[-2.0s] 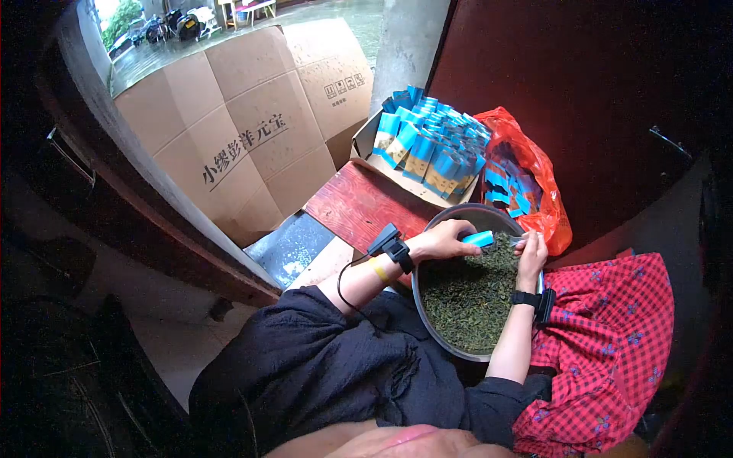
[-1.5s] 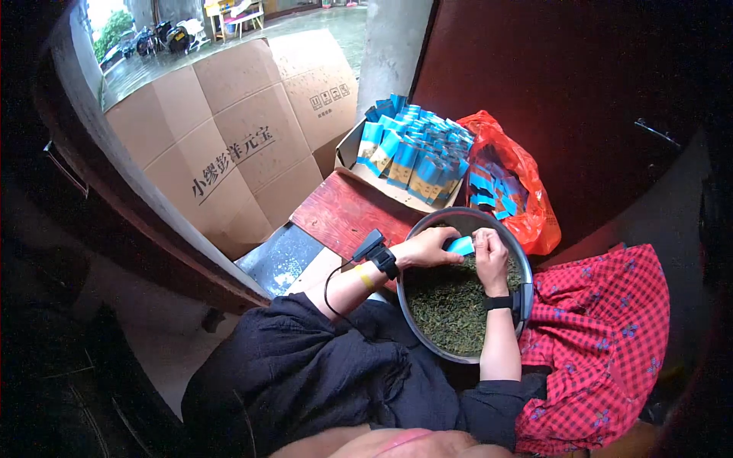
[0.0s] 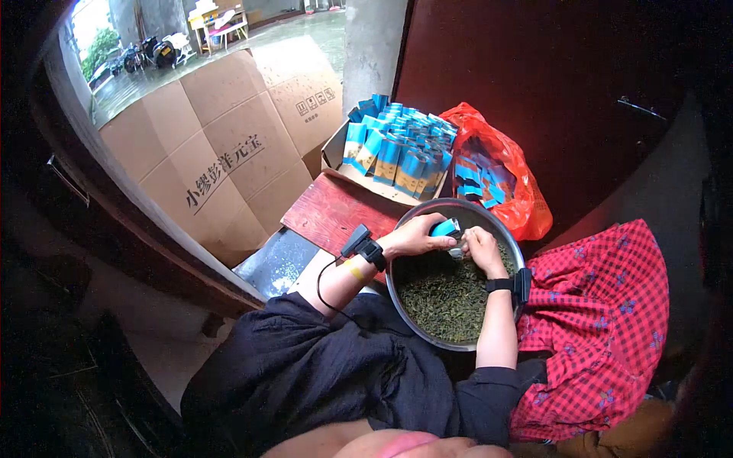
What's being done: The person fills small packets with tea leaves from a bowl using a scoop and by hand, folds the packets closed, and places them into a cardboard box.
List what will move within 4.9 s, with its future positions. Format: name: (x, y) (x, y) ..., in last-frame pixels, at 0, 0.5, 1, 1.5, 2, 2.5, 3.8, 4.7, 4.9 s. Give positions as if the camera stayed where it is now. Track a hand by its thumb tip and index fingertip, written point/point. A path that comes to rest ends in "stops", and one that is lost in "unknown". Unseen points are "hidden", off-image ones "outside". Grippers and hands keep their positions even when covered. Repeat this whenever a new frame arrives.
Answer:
clear plastic scoop: (457, 250) (472, 237) (467, 233) (459, 229) (452, 246) (463, 240) (452, 251) (456, 233) (465, 240)
right hand: (466, 232)/(463, 240) (489, 217)/(481, 227) (469, 221)/(468, 225) (467, 228)/(470, 228) (457, 238)/(459, 238) (479, 222)/(472, 230) (463, 234)/(465, 236) (461, 229)/(460, 234) (481, 220)/(476, 228)

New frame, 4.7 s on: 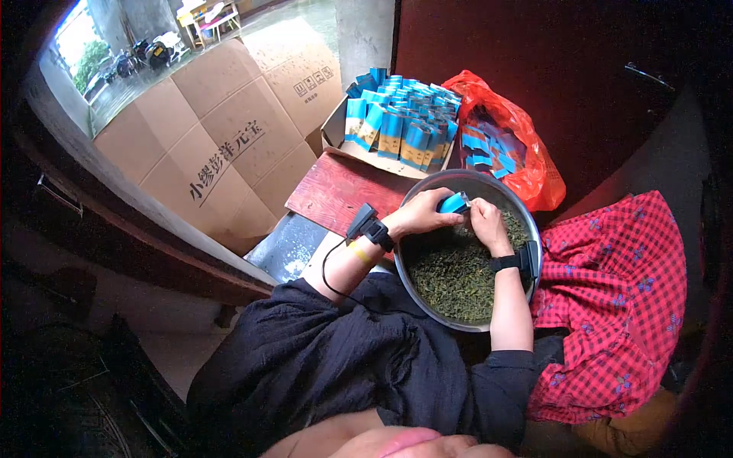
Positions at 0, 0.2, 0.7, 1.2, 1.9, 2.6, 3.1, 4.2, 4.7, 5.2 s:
blue and gold tea packet: (452, 204) (452, 204) (454, 206) (453, 201) (451, 200) (473, 207) (476, 193) (469, 182) (416, 142) (415, 127)
clear plastic scoop: (466, 206) (477, 213) (469, 203) (491, 192) (464, 226) stops
left hand: (462, 221)/(456, 199) (462, 221)/(456, 199) (460, 224)/(455, 201) (461, 221)/(455, 198) (463, 212)/(457, 201) (458, 213)/(457, 206) (460, 194)/(461, 190) (452, 185)/(453, 178) (426, 153)/(425, 152) (439, 145)/(427, 151)
right hand: (471, 201)/(470, 207) (492, 191)/(486, 200) (480, 194)/(479, 197) (515, 189)/(514, 191) (464, 216)/(464, 205) (473, 199)/(481, 198) (483, 194)/(491, 184) (492, 209)/(500, 203) (478, 218)/(484, 200) (475, 220)/(479, 205)

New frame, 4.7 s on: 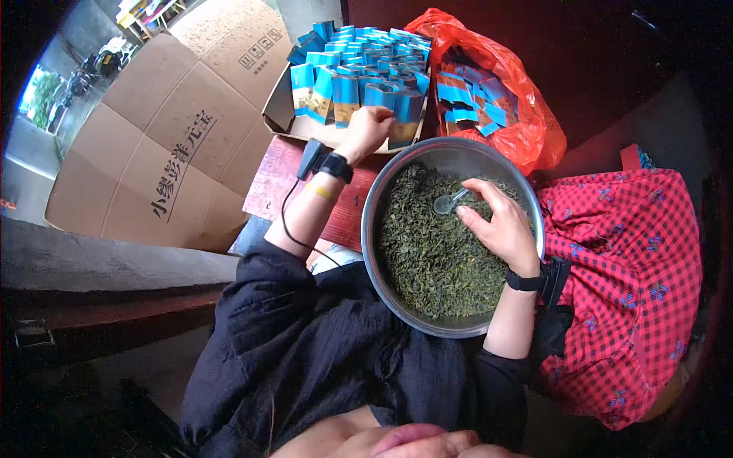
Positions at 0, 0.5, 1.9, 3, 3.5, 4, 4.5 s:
red plastic bag of empty packets: (490, 92) (490, 92) (490, 92) (506, 109) (532, 102) (520, 116) (502, 93)
left hand: (393, 119)/(392, 116) (406, 110)/(393, 117) (356, 152)/(480, 87) (446, 34)/(442, 23) outside (491, 58)/(490, 52) (462, 9)/(463, 7)
right hand: (464, 211)/(471, 184) (459, 215)/(464, 191) (453, 222)/(456, 203) (547, 128)/(549, 121) (567, 158)/(574, 143) (535, 171)/(564, 136) (593, 119)/(599, 94)

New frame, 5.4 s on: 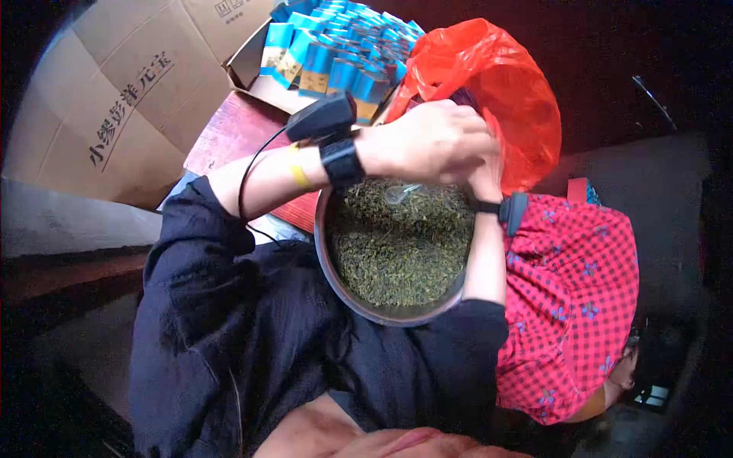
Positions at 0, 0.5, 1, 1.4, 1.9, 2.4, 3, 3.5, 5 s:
red plastic bag of empty packets: (481, 101) (476, 113) (476, 136) stops
red checkered cloth: (567, 300) (567, 300) (567, 300) (567, 300) (567, 300) (552, 307) (545, 330) (536, 344) (554, 327)
left hand: (469, 167)/(495, 148) (429, 136)/(433, 103) (416, 159)/(426, 136) (415, 161)/(424, 134) (409, 161)/(415, 139) (408, 162)/(415, 143) (410, 162)/(416, 143) (411, 164)/(418, 140) (407, 159)/(416, 136)
right hand: (458, 137)/(471, 116) (502, 197)/(498, 192) (449, 297)/(444, 300) (415, 329)/(411, 332) (401, 336)/(398, 338) (419, 317)/(417, 319) (422, 311)/(423, 312) (425, 310)/(429, 311) (463, 346)/(444, 316)

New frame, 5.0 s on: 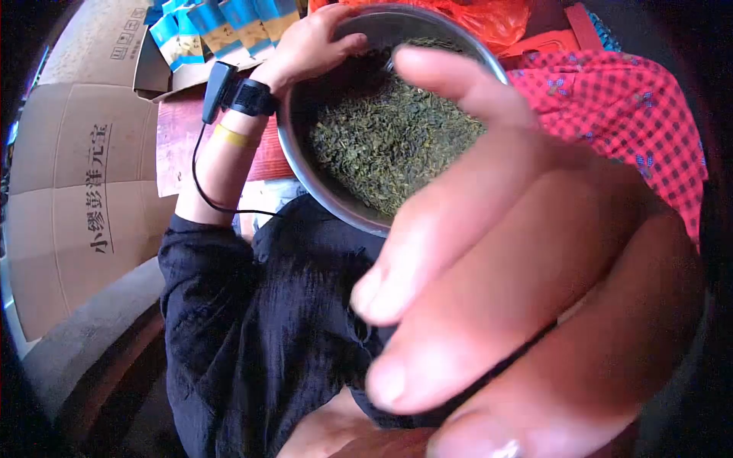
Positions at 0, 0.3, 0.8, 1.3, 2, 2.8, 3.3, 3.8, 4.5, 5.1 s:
clear plastic scoop: (399, 55) (399, 55) (399, 55) (399, 55) (399, 55) (399, 55) (399, 55) (399, 55) (399, 55) (353, 91)
red plastic bag of empty packets: (464, 16) (464, 16) (464, 16) outside outside outside outside outside outside outside
bunch of flat blue packets: hidden hidden hidden hidden hidden hidden hidden hidden outside (374, 58)
left hand: (360, 39)/(355, 12) (355, 34)/(348, 3) (359, 29)/(346, 3) outside (366, 14)/(366, 5) outside outside outside outside (409, 161)/(438, 140)
right hand: (554, 304)/(499, 248) (604, 302)/(570, 252) (519, 422)/(478, 381) (398, 103)/(388, 81) unknown

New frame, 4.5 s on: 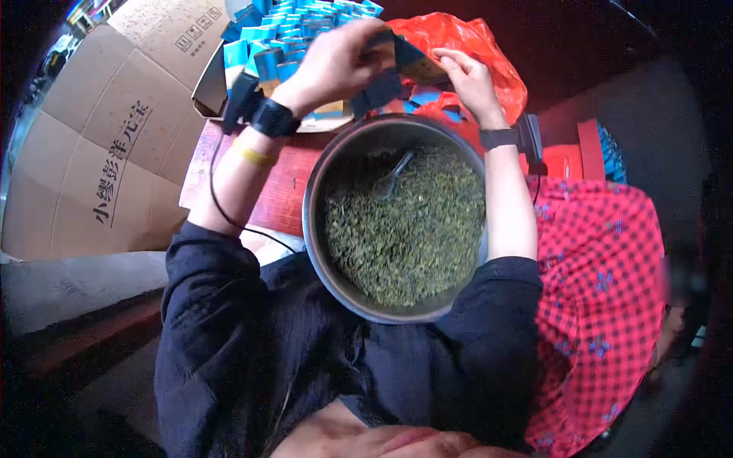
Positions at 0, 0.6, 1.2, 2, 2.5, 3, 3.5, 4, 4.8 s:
clear plastic scoop: (391, 180) (366, 191) (341, 203) (395, 221) (433, 190) (369, 155) (393, 154) (368, 142) (388, 133)
bunch of flat blue packets: (392, 69) (403, 177) (407, 283) (398, 288) (404, 280) (391, 262) (391, 272) (389, 269) (364, 262)
blue and gold tea packet: hidden hidden hidden hidden hidden hidden hidden (400, 245) (373, 175)
left hand: (390, 65)/(388, 35) (405, 263)/(430, 254) (393, 304)/(420, 292) (370, 270)/(369, 260) (366, 259)/(366, 251) (349, 263)/(357, 251) (369, 302)/(376, 256) (370, 255)/(371, 233) (356, 203)/(356, 173)
right hand: (442, 59)/(432, 53) (397, 195)/(389, 173) (356, 201)/(351, 189) (401, 223)/(396, 219) (450, 193)/(435, 181) (385, 153)/(366, 142) (394, 163)/(384, 150) (369, 147)/(359, 137) (393, 136)/(383, 130)

